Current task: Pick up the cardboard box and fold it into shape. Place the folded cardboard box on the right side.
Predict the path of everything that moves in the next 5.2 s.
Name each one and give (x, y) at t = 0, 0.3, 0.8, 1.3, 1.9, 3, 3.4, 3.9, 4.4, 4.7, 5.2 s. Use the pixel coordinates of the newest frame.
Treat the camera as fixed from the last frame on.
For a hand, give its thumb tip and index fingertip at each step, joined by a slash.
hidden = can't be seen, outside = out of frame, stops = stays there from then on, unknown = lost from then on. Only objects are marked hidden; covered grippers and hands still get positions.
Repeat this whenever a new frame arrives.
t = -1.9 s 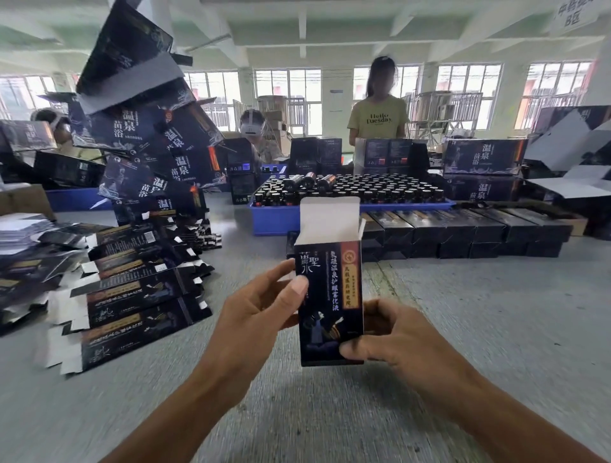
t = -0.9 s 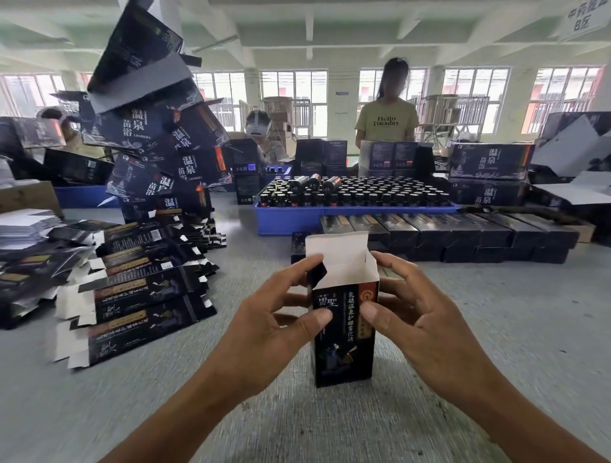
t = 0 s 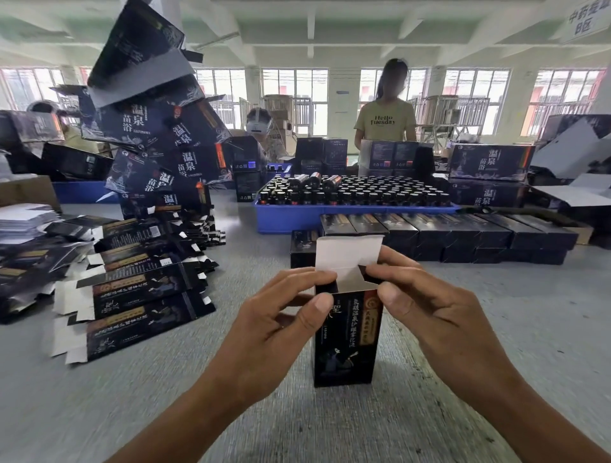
black printed cardboard box: (346, 331) (346, 333) (348, 333) (349, 332) (345, 328) (291, 230) (303, 236) stops
black printed cardboard box: (137, 325) (137, 325) (137, 325) (137, 325) (137, 325) (137, 325) (137, 325) (137, 325) (140, 323) (141, 321) (167, 333)
left hand: (323, 297)/(336, 272) (324, 299)/(336, 277) (331, 299)/(322, 279) (325, 293)/(335, 271) (334, 311)/(333, 267) (275, 297)/(274, 295) (279, 300)/(276, 305) (227, 289)/(223, 271) (201, 304)/(182, 294) (200, 299)/(184, 302) (229, 313)/(210, 306)
right hand: (386, 296)/(366, 270) (387, 298)/(385, 248) (390, 289)/(376, 267) (389, 292)/(372, 275) (372, 299)/(368, 265) (293, 252)/(289, 219) (294, 259)/(298, 225) (315, 327)/(316, 299) (324, 343)/(326, 317) (325, 348)/(327, 325) (326, 354)/(326, 332)

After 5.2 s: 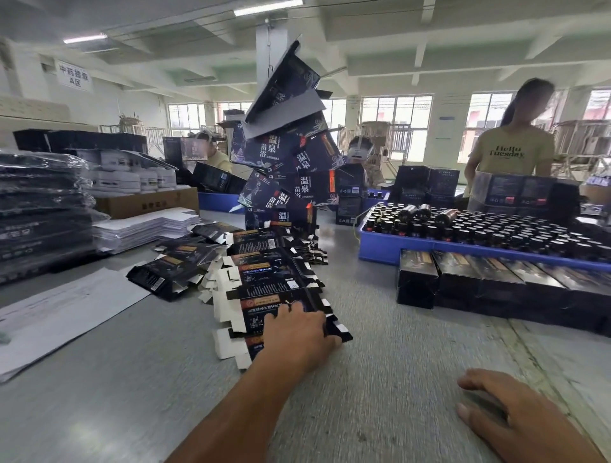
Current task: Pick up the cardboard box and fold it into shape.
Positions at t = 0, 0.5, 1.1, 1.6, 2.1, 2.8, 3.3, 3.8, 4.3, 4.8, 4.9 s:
black printed cardboard box: (284, 341) (284, 344) (313, 361) (323, 363) (406, 357) (439, 349) (446, 346) (447, 344) (450, 349) (461, 350) (464, 351)
left hand: (340, 337)/(319, 324) (342, 328)/(327, 320) (383, 375)/(358, 335) (387, 394)/(364, 311) (461, 402)/(448, 308) (456, 399)/(475, 341) (437, 390)/(463, 342) (441, 381)/(463, 331) (442, 393)/(475, 346) (460, 399)/(474, 306) (464, 400)/(471, 304)
right hand: (450, 412)/(452, 387) (450, 406)/(453, 385) (452, 404)/(452, 387) (454, 401)/(451, 387) (494, 355)/(498, 356) (484, 360)/(485, 314) (492, 360)/(490, 315) (472, 388)/(468, 322) (478, 374)/(495, 333) (487, 360)/(488, 343) (500, 361)/(489, 349)

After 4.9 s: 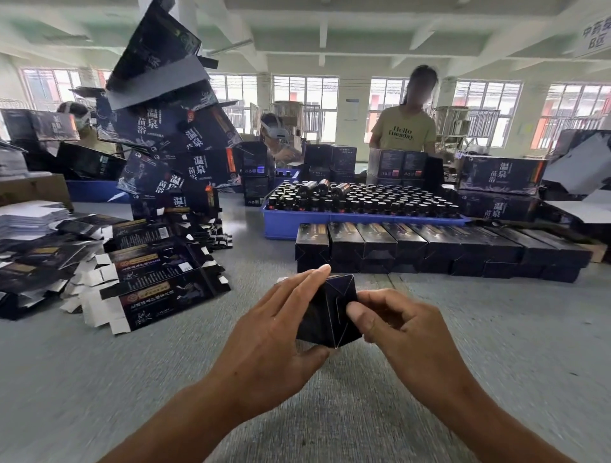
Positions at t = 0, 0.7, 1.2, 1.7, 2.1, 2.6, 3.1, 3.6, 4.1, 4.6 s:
black printed cardboard box: (322, 309) (327, 313) (327, 291) (323, 318) (332, 329) (330, 332) stops
left hand: (333, 352)/(331, 265) (335, 356)/(334, 274) (318, 330)/(319, 262) (322, 314)/(307, 273) (327, 311)/(306, 269) (314, 293)/(320, 278) (311, 296)/(320, 282) (314, 296)/(316, 280) (314, 297)/(316, 257) (312, 298)/(321, 279)
right hand: (354, 311)/(349, 302) (352, 312)/(353, 309) (352, 320)/(359, 279) (346, 321)/(350, 288) (352, 312)/(364, 277) (368, 300)/(355, 264) (362, 300)/(369, 270) (376, 289)/(364, 269) (376, 291)/(363, 277) (359, 297)/(358, 286)

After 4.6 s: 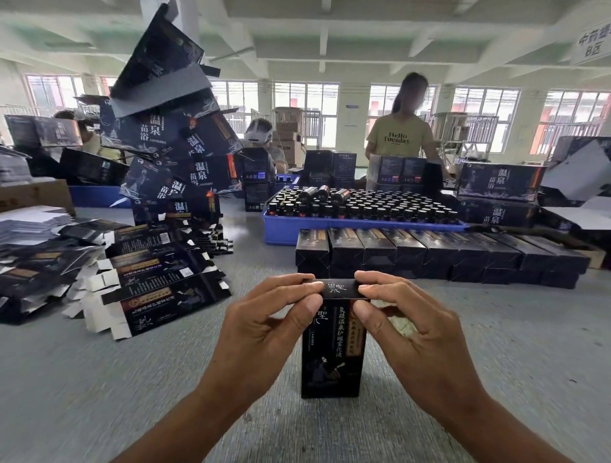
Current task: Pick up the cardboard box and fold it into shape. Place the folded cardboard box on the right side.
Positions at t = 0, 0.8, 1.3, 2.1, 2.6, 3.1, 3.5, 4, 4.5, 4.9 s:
black printed cardboard box: (332, 342) (293, 304) (268, 305) (257, 275) (283, 258) stops
black printed cardboard box: (165, 299) (165, 299) (165, 299) (165, 299) (165, 299) (165, 299) (165, 300) (207, 324) (230, 328) (283, 316)
left hand: (312, 304)/(321, 285) (291, 310)/(269, 265) (264, 299)/(267, 296) (221, 295)/(220, 293) (235, 297)/(234, 302) (234, 299)/(232, 303) (208, 301)/(190, 276) (261, 318)/(245, 312) (275, 344)/(237, 289) (302, 347)/(287, 272)
right hand: (359, 303)/(357, 293) (346, 337)/(352, 291) (347, 357)/(341, 334) (257, 302)/(249, 286) (281, 282)/(276, 268) (273, 283)/(261, 270) (271, 320)/(260, 312) (330, 347)/(320, 332) (343, 353)/(329, 343) (362, 315)/(361, 312)

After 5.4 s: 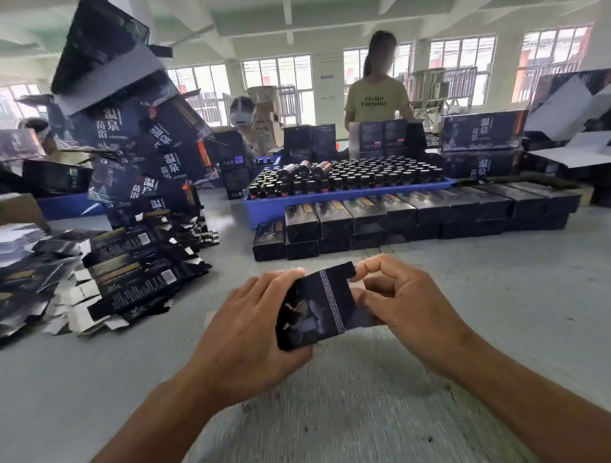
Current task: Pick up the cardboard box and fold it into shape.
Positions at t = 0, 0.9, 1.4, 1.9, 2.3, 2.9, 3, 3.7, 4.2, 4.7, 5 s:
black printed cardboard box: (307, 310) (304, 296) (303, 294) (302, 294) (304, 291) (314, 296) (315, 296) (323, 297) (319, 297) (303, 281) (321, 309)
left hand: (325, 353)/(306, 269) (312, 335)/(318, 274) (308, 332)/(317, 283) (308, 329)/(325, 281) (303, 325)/(322, 283) (321, 331)/(308, 252) (321, 332)/(309, 254) (328, 338)/(316, 256) (321, 334)/(324, 257) (291, 273)/(271, 235) (319, 303)/(303, 263)
right hand: (350, 291)/(348, 282) (348, 286)/(344, 242) (349, 289)/(328, 269) (333, 306)/(329, 270) (343, 302)/(333, 258) (340, 288)/(339, 281) (341, 288)/(342, 283) (341, 284)/(342, 279) (333, 294)/(336, 261) (338, 332)/(334, 286) (341, 291)/(344, 254)

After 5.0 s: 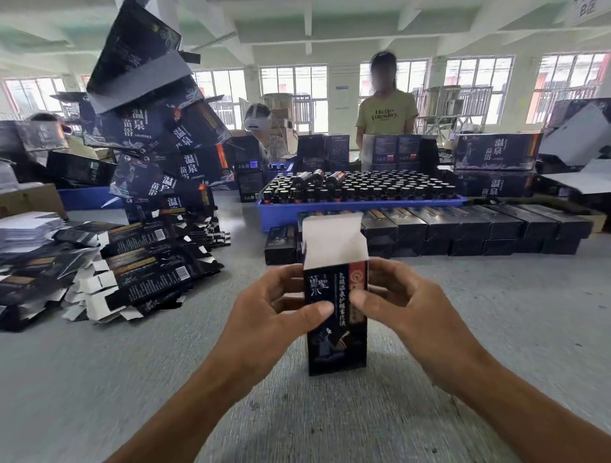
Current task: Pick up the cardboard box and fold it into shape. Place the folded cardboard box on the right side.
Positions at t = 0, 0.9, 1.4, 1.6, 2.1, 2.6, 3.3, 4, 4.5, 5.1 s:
black printed cardboard box: (336, 315) (334, 322) (337, 324) (337, 324) (338, 323) (336, 321) (292, 304) (266, 235) (284, 233) (281, 229)
left hand: (334, 310)/(320, 270) (311, 284)/(314, 267) (313, 289)/(313, 277) (315, 290)/(313, 278) (312, 279)/(309, 246) (309, 284)/(316, 267) (259, 275)/(260, 267) (234, 298)/(235, 296) (237, 295)/(232, 301) unknown
right hand: (355, 299)/(359, 264) (371, 281)/(351, 251) (370, 282)/(369, 245) (377, 273)/(359, 253) (373, 277)/(363, 270) (371, 280)/(358, 270) (321, 365)/(304, 291) (271, 258)/(264, 225) (267, 255)/(275, 220) unknown

